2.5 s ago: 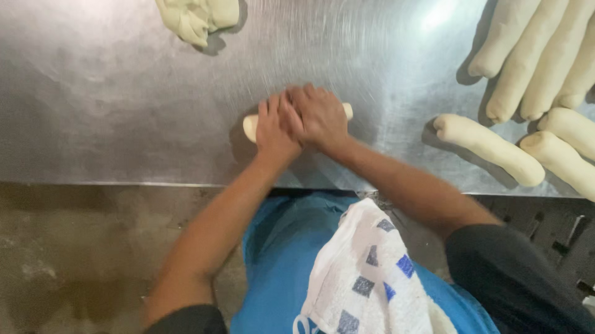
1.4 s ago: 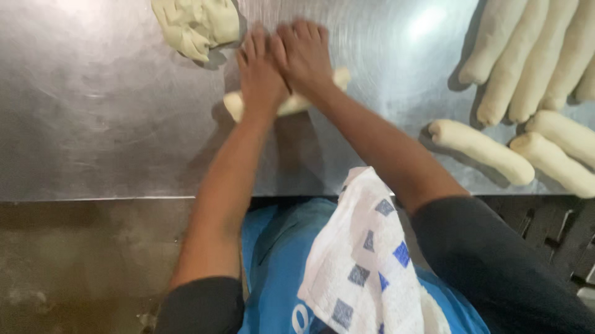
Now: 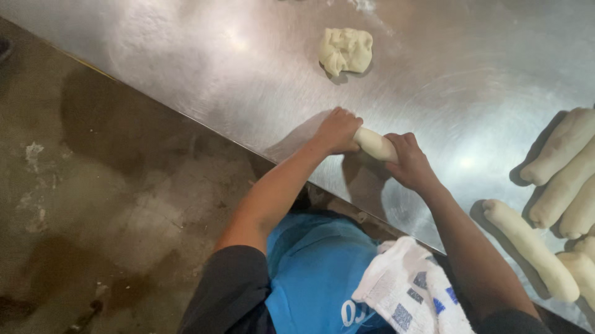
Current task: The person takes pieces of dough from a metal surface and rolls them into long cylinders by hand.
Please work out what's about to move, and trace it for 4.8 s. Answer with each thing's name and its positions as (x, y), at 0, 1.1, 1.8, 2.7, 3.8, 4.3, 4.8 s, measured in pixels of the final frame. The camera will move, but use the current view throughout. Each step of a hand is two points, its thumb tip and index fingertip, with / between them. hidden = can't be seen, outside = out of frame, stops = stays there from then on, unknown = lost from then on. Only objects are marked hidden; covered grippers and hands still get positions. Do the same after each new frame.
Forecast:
pale dough log: (374, 144) (405, 158) (419, 129) (543, 142) (535, 107) stops
pale dough piece: (345, 51) (345, 51) (345, 51) (345, 51) (349, 50) (409, 107) (412, 107)
left hand: (355, 142)/(356, 126) (388, 170)/(399, 140) (436, 100)/(433, 66) (519, 119)/(591, 92) (360, 56)/(348, 24) (411, 89)/(406, 83) (415, 71)/(408, 71)
right hand: (386, 164)/(387, 136) (401, 171)/(428, 150) (468, 104)/(480, 96) (507, 191)/(530, 176) (401, 177)/(405, 166) (394, 135)/(415, 110) (424, 160)/(478, 101)

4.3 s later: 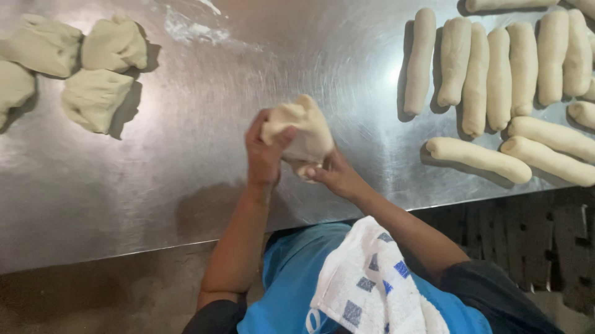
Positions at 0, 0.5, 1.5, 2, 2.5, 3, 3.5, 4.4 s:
pale dough piece: (301, 135) (299, 144) (328, 166) (319, 128) (325, 165) (310, 149) (304, 145) (306, 146)
left hand: (286, 128)/(283, 120) (272, 123)/(275, 111) (315, 137)/(306, 145) (281, 157)/(276, 140) (319, 130)/(316, 127) (327, 135)/(318, 123) (314, 115)/(310, 111) (310, 156)/(309, 136)
right hand: (305, 168)/(313, 127) (326, 204)/(336, 128) (328, 157)/(323, 150) (350, 160)/(347, 141) (323, 118)/(323, 114) (319, 114)/(321, 114) (307, 107)/(309, 110) (301, 142)/(305, 128)

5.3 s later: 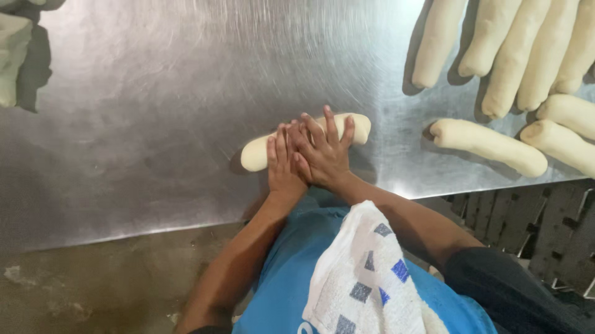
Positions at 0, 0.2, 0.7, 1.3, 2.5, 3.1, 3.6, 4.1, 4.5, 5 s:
pale dough piece: (306, 141) (302, 125) (294, 95) (293, 170) (303, 82) (297, 133) (297, 74) (289, 106) (299, 119) (301, 95)
left hand: (311, 149)/(302, 124) (301, 112)/(293, 86) (306, 111)/(292, 81) (264, 197)/(259, 174) (280, 44)/(252, 2) (277, 132)/(251, 104) (267, 29)/outside (248, 133)/(242, 110) (291, 131)/(280, 111) (281, 77)/(268, 57)
right hand: (295, 151)/(292, 124) (295, 109)/(291, 84) (298, 97)/(300, 71) (341, 194)/(324, 156) (325, 19)/outside (316, 127)/(330, 89) (326, 16)/outside (353, 109)/(338, 90) (311, 98)/(312, 72) (279, 34)/(290, 7)

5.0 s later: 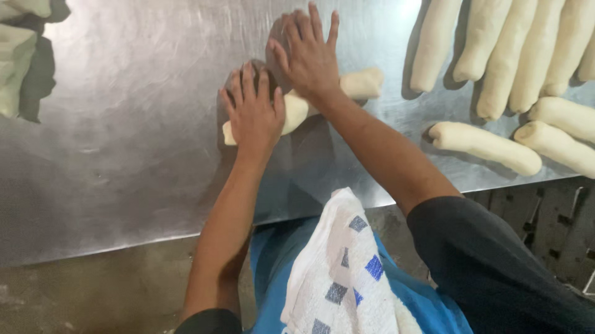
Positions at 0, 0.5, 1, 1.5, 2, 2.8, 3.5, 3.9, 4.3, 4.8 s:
pale dough piece: (299, 107) (298, 131) (289, 137) (304, 82) (310, 119) (314, 93) (299, 169) (367, 49) stops
pale dough piece: (15, 67) (15, 67) (15, 67) (15, 67) (15, 67) (15, 67) (15, 67) (15, 67) (11, 74) (236, 161)
left hand: (277, 89)/(263, 67) (271, 156)/(270, 122) (309, 147)/(304, 115) (300, 37)/outside (318, 142)/(299, 108) (295, 68)/(273, 38) (266, 157)/(263, 131) unknown
right hand: (275, 43)/(286, 13) (340, 139)/(324, 107) (311, 141)/(315, 108) (316, 44)/(331, 10) (328, 115)/(331, 88) (332, 36)/(346, 9) (333, 190)/(341, 158) (418, 125)/(456, 90) (444, 208)/(453, 197) (314, 191)/(322, 145)

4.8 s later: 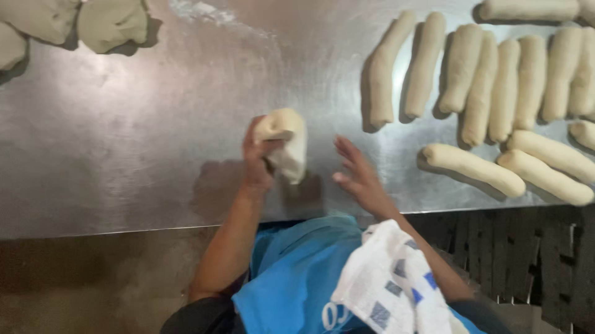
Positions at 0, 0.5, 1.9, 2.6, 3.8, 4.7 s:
pale dough piece: (284, 142) (317, 125) (310, 137) (304, 130) (315, 180) (322, 172)
left hand: (273, 145)/(269, 120) (320, 117)/(311, 107) (305, 103)/(303, 98) (303, 112)/(298, 106) (315, 178)/(308, 156) (322, 171)/(314, 153)
right hand: (339, 175)/(346, 141) (311, 146)/(327, 105) (305, 93)/(310, 88) (302, 99)/(304, 96) (310, 179)/(311, 156) (317, 164)/(312, 146)

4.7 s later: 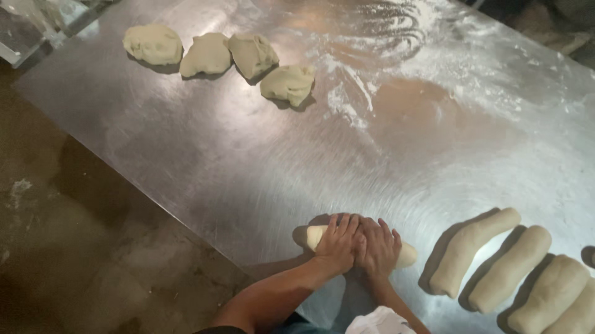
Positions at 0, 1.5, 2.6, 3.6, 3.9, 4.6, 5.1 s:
pale dough piece: (361, 246) (374, 219) (409, 228) (392, 246) (442, 311) outside outside
left hand: (359, 246)/(359, 226) (363, 222)/(362, 200) (374, 230)/(375, 205) (334, 226)/(342, 207) (382, 273)/(404, 249) (303, 272)/(307, 229) (251, 111)/(240, 67)
right hand: (362, 235)/(364, 218) (373, 217)/(387, 201) (376, 231)/(399, 212) (384, 262)/(392, 243) (427, 321)/(444, 298) (352, 290)/(362, 266) (351, 277)/(358, 258)

